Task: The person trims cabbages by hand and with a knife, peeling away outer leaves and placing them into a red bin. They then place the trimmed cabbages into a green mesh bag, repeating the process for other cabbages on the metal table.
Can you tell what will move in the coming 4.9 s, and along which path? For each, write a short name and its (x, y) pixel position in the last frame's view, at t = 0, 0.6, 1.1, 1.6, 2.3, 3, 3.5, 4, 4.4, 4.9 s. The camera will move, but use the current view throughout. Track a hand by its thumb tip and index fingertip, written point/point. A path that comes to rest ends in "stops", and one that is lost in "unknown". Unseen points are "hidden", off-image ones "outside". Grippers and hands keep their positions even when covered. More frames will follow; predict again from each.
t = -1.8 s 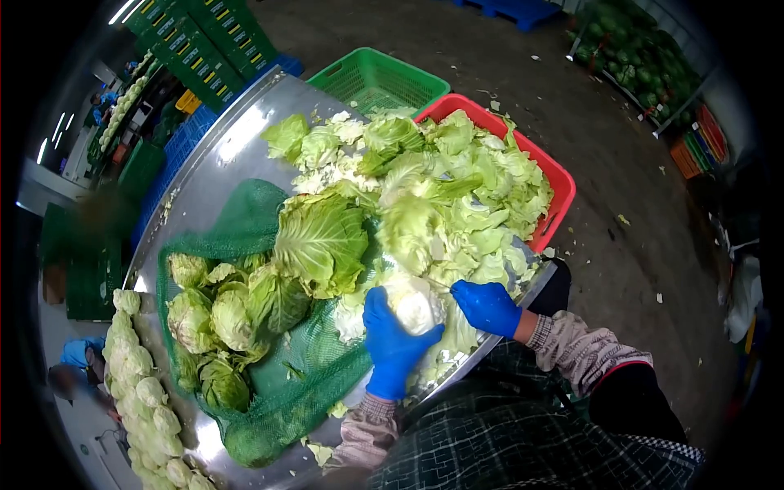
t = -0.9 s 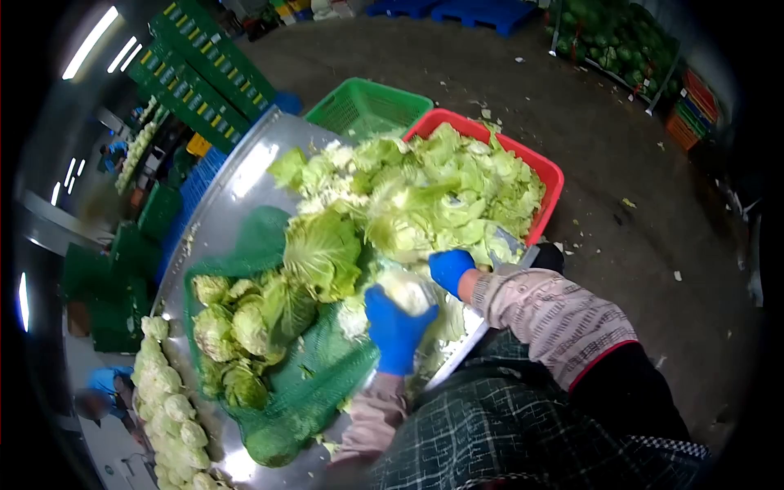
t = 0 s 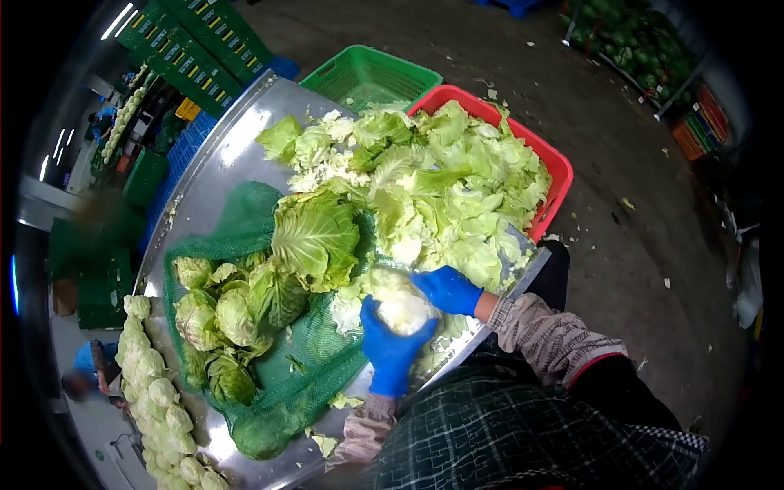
pale trimmed cabbage: (402, 307) (376, 355) (351, 347) (335, 337) (342, 362) (324, 367) (326, 366) (322, 354) (281, 312) (200, 442)
curved knife: (402, 274) (396, 303) (374, 295) (380, 293) (353, 296) (361, 299) (371, 288) (349, 294) (377, 268) (342, 289)
pile of loose cabbage leaves: (450, 218) (450, 218) (450, 218) (450, 218) (450, 218) (450, 218) (450, 218) (450, 218) (450, 218) (446, 135)
left hand: (433, 324)/(374, 301) (374, 350)/(348, 343) (383, 369)/(322, 322) (298, 354)/(317, 309) (323, 343)/(326, 318) (292, 334)/(304, 316) (297, 341)/(309, 310) (291, 349)/(293, 302) (283, 322)/(282, 289) (204, 460)/(191, 439)
right hand: (414, 286)/(414, 284) (403, 315)/(397, 293) (384, 325)/(381, 298) (371, 325)/(366, 285) (380, 348)/(374, 325) (370, 337)/(371, 323) (394, 330)/(390, 323) (370, 338)/(363, 314) (375, 310)/(370, 290) (472, 134)/(473, 141)

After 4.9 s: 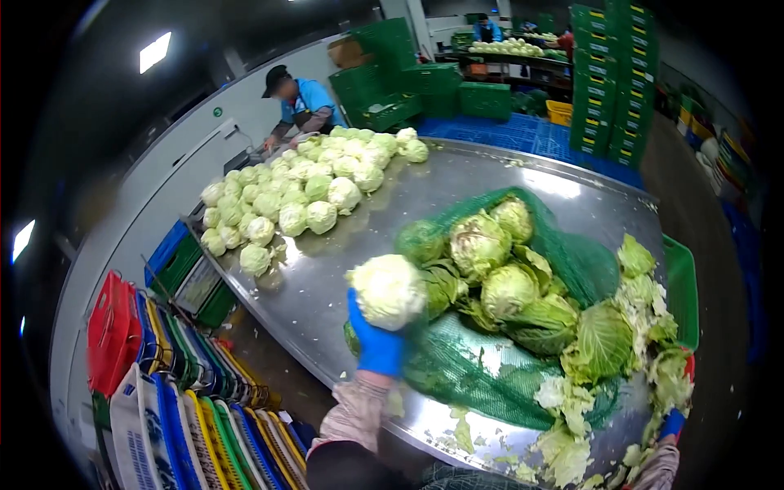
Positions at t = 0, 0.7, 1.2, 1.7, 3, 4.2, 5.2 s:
pale trimmed cabbage: (387, 292) (298, 249) stops
curved knife: (603, 395) (563, 367) (507, 394) (512, 403) (590, 414) (588, 384) (606, 439)
green leafy cabbage: (359, 336) (359, 336) (381, 341) (385, 333) (488, 342) (521, 334) (586, 426)
green mesh bag: (484, 318) (484, 318) (482, 320) (481, 321) (515, 319) (549, 310) (549, 310)
pile of loose cabbage leaves: (669, 386) (660, 421) stops
left hand: (354, 293)/(372, 271) (449, 320)/(445, 309) (375, 355)/(363, 317) (381, 355)/(361, 321) (462, 351)/(473, 351) (546, 326)/(527, 315) (580, 458)/(599, 410)
right hand: (673, 405)/(669, 408) (560, 379)/(564, 369) (505, 418)/(510, 411) (513, 426)/(513, 424) (577, 428)/(572, 431) (576, 407)/(572, 399) (593, 450)/(585, 451)

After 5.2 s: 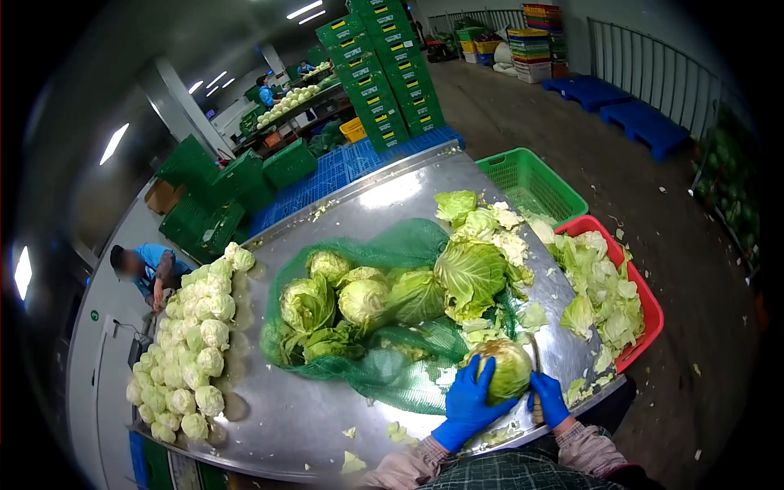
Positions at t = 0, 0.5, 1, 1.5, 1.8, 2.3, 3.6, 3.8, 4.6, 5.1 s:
curved knife: (537, 360) (550, 357) (549, 340) (545, 346) (534, 372) (529, 379) (548, 330) (546, 339) hidden hidden
green leafy cabbage: (500, 370) (506, 363) (509, 365) (510, 362) (499, 377) (508, 382) (517, 361) (517, 367) (511, 367) (517, 371)
left hand: (513, 399)/(484, 357) (509, 383)/(483, 354) (472, 378)/(465, 347) (514, 376)/(481, 347) (513, 400)/(481, 362) (521, 403)/(490, 358) (524, 363)/(498, 335) (530, 365)/(507, 337) (515, 361)/(504, 345) (523, 370)/(506, 349)
right hand: (531, 378)/(527, 382) (540, 376)/(539, 370) (540, 362)/(541, 355) (537, 368)/(538, 366) (528, 392)/(529, 380) (548, 398)/(548, 381) (551, 352)/(549, 340) (551, 365)/(553, 349) (559, 345)/(565, 329) (543, 349)/(544, 344)

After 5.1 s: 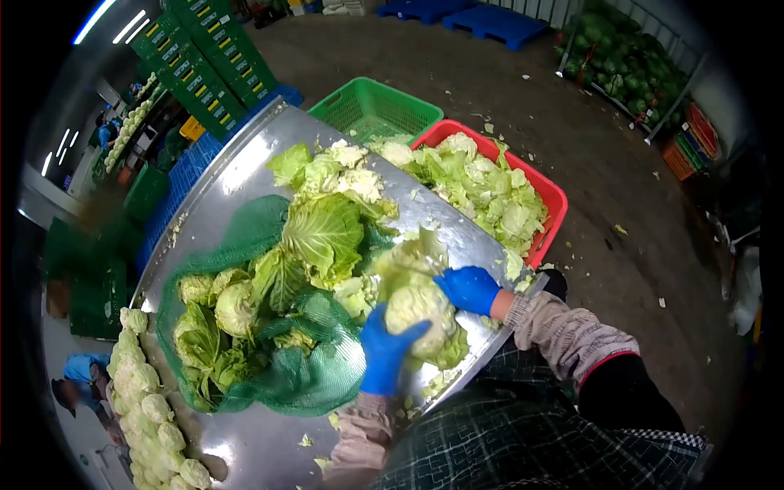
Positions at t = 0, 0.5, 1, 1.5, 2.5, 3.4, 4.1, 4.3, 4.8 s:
curved knife: hidden hidden (426, 299) (422, 287) hidden (417, 285) (412, 307) stops
green leafy cabbage: (419, 316) (401, 316) (413, 311) (410, 307) (414, 326) (400, 326) (405, 311) (406, 300) (413, 302)
left hand: (420, 319)/(392, 302) (396, 327)/(367, 312) (417, 318)/(382, 283) (416, 310)/(378, 289) (440, 347)/(381, 308) (374, 326)/(382, 321) (421, 327)/(373, 296) (427, 319)/(379, 288) (435, 321)/(386, 301)
right hand: (435, 284)/(434, 277) (440, 281)/(441, 266) (441, 319)/(446, 293) (437, 306)/(438, 285) (413, 326)/(415, 289) (423, 310)/(426, 274) (432, 322)/(434, 285) (430, 315)/(435, 275) (426, 247)/(434, 258)

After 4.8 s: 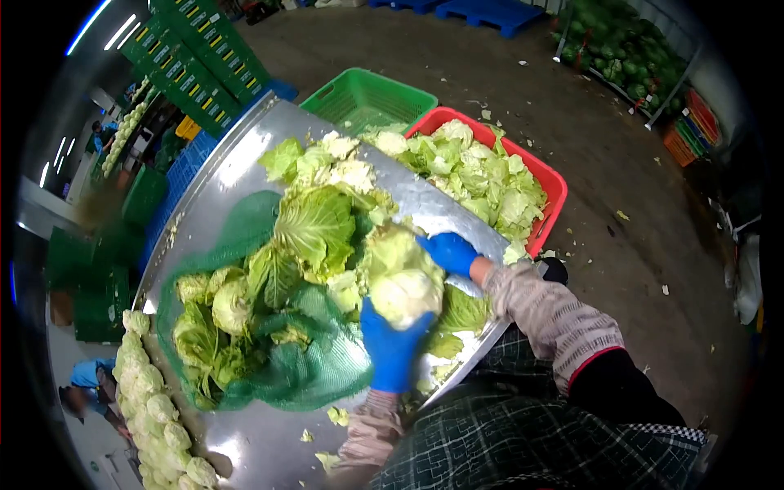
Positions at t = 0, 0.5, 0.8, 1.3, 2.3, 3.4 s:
curved knife: (402, 295) (400, 294) hidden hidden hidden (418, 270)
green leafy cabbage: (405, 295) (393, 296) (394, 304) (384, 319) (401, 323) (374, 316)
left hand: (428, 314)/(378, 294) (416, 317)/(357, 290) (430, 317)/(362, 297) (400, 320)/(352, 306) (424, 346)/(367, 308) (341, 336)/(343, 305)
right hand: (419, 237)/(429, 248) (419, 307)/(422, 272) (412, 289)/(421, 264) (423, 267)/(430, 258) (414, 257)/(423, 249) (421, 297)/(423, 281)

